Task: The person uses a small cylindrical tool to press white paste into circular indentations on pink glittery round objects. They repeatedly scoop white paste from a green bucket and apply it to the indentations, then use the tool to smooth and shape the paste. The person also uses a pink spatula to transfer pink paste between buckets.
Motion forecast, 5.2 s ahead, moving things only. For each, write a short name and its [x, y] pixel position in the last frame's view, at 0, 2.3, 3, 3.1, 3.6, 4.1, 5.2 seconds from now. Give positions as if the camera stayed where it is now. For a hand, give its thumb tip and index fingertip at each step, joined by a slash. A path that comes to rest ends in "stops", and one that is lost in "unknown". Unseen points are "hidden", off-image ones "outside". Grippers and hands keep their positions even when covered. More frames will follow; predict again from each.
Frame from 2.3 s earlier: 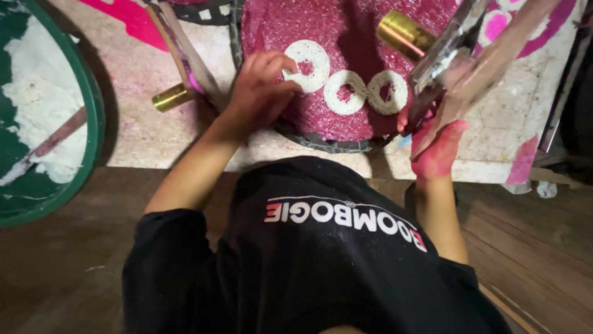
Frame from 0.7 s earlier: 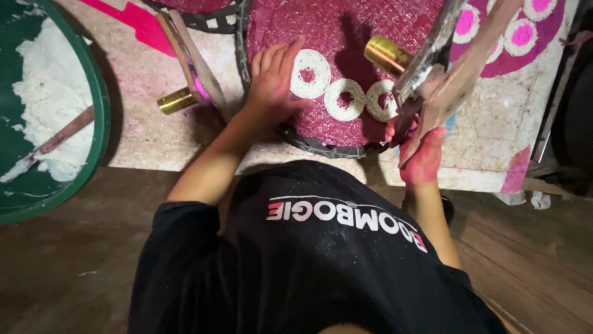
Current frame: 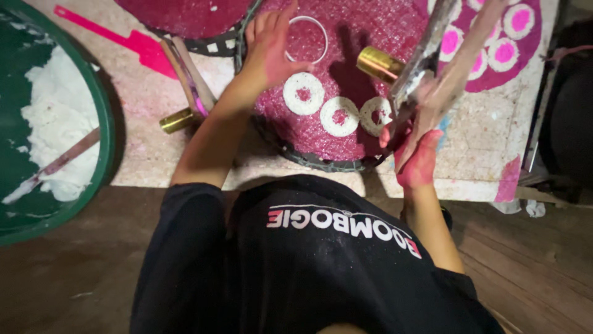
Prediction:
wooden lever press with brass cylinder and white plunger: [422, 91] outside [472, 95] [486, 117] [490, 111] [472, 156] outside
thin white plastic ring mold: [305, 40] [301, 39] outside outside [191, 5] outside outside
left hand: [308, 64]/[292, 4] outside [292, 30]/outside [211, 1]/outside [227, 41]/outside [376, 115]/[407, 31] outside
right hand: [444, 135]/[403, 110] [380, 1]/[398, 11] [475, 140]/[442, 134] [488, 159]/[454, 148] [495, 155]/[453, 146] [458, 197]/[445, 184] outside

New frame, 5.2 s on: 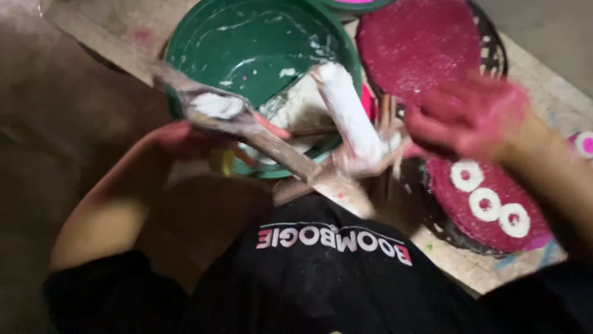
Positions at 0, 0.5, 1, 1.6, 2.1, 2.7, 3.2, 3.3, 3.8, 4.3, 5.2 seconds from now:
wooden lever press with brass cylinder and white plunger: [269, 139] [172, 67] [190, 78] [215, 57] [259, 100] [256, 82] [219, 32] [233, 43] [237, 48] [243, 29] [342, 113]
paste-covered spreading knife with brown wooden handle: [296, 135] [260, 112] [289, 88] [310, 103] [285, 112] [290, 99] [277, 108] [300, 75] [357, 35] [347, 32] [260, 106]
left hand: [250, 150]/[273, 138] [200, 57]/[170, 32] [155, 55]/[171, 30] [214, 41]/[196, 13] [267, 103]/[268, 79] [257, 80]/[257, 53] [240, 42]/outside [249, 44]/outside [242, 81]/[245, 46] [248, 69]/[260, 39] [304, 153]/[326, 150]
right hand: [406, 131]/[416, 114] [287, 111]/[278, 90] [303, 89]/[275, 74] [342, 97]/[332, 99] [297, 107]/[278, 90] [313, 106]/[293, 84] [298, 119]/[289, 95] [310, 108]/[302, 84] [381, 55]/[380, 33] [363, 51]/[360, 28] [427, 102]/[393, 56]

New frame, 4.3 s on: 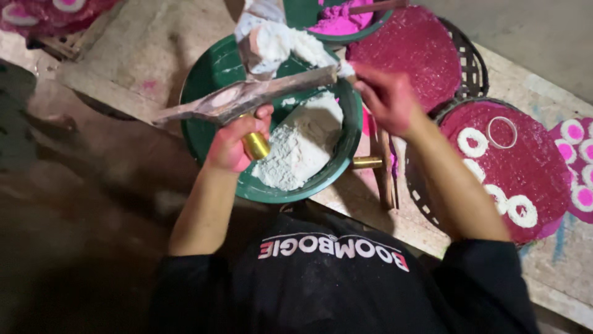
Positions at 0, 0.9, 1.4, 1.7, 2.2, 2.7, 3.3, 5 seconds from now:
wooden lever press with brass cylinder and white plunger: [246, 93] [353, 146] [459, 247] [551, 232] outside outside outside [534, 163]
thin white plastic ring mold: [502, 132] [502, 132] [502, 132] [502, 132] [502, 132] [502, 132] [470, 171] [520, 182]
round black basket tray with glittery pink mat and white paste rings: [502, 172] [502, 172] [502, 172] [502, 172] [511, 184] [532, 183] outside outside
paste-covered spreading knife with brown wooden handle: [334, 65] [274, 152] stops
left hand: [257, 126]/[262, 97] [326, 190]/[345, 182] [437, 234]/[458, 221] [552, 256]/[564, 251] [470, 124]/[469, 120] [438, 171]/[436, 152] [483, 186]/[489, 183] unknown
right hand: [357, 85]/[350, 66] [433, 123]/[388, 86] [491, 272]/[489, 256] [588, 285]/outside outside outside/[589, 244] outside [568, 182]/[541, 192]

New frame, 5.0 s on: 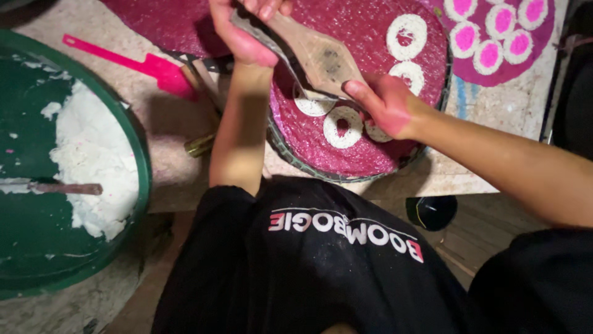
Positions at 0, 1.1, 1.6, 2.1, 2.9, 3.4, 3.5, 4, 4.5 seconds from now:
wooden lever press with brass cylinder and white plunger: [320, 63] [475, 103] [426, 106] [357, 64] [350, 56] [382, 38] [399, 38] [445, 88] [448, 101]
thin white plastic ring mold: [314, 97] [342, 75] [350, 88] [350, 88] [350, 88] [350, 88] [350, 88] [354, 85] [356, 86]
right hand: [349, 84]/[349, 91] [520, 146]/[443, 130] [466, 137]/[415, 138] [390, 81]/[390, 108] [379, 74]/[384, 88] [413, 59]/[420, 69] [424, 65]/[423, 77] [463, 125]/[427, 117] [462, 138]/[425, 134]

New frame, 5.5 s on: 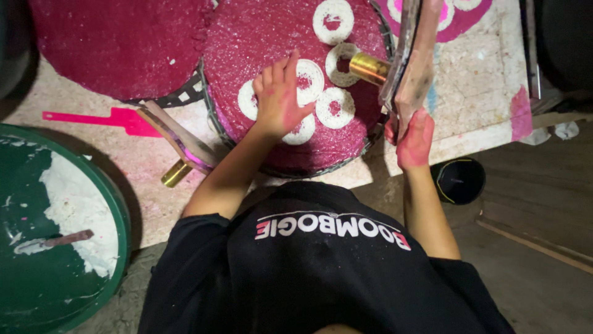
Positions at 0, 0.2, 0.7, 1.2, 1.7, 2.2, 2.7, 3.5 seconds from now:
wooden lever press with brass cylinder and white plunger: [405, 76] [408, 77] [375, 82] [313, 264] [246, 156] [257, 118] [214, 140] outside
thin white plastic ring mold: [303, 81] [302, 79] [293, 25] stops
paste-covered spreading knife with brown wooden handle: [54, 241] [54, 241] [54, 241] [54, 241] [54, 241] [54, 241] [54, 241] [20, 251]
left hand: [316, 105]/[290, 49] [314, 107]/[287, 51] [334, 103]/[339, 35] [311, 252]/[309, 243] [217, 182]/[257, 147] [271, 160]/[261, 131] [239, 169]/[212, 137] [18, 253]/outside
right hand: [428, 110]/[396, 112] [428, 113]/[395, 115] [391, 136]/[384, 126] [368, 264]/[360, 228] [405, 142]/[421, 128] [335, 128]/[324, 148] [271, 150]/[253, 161] [46, 246]/[38, 240]

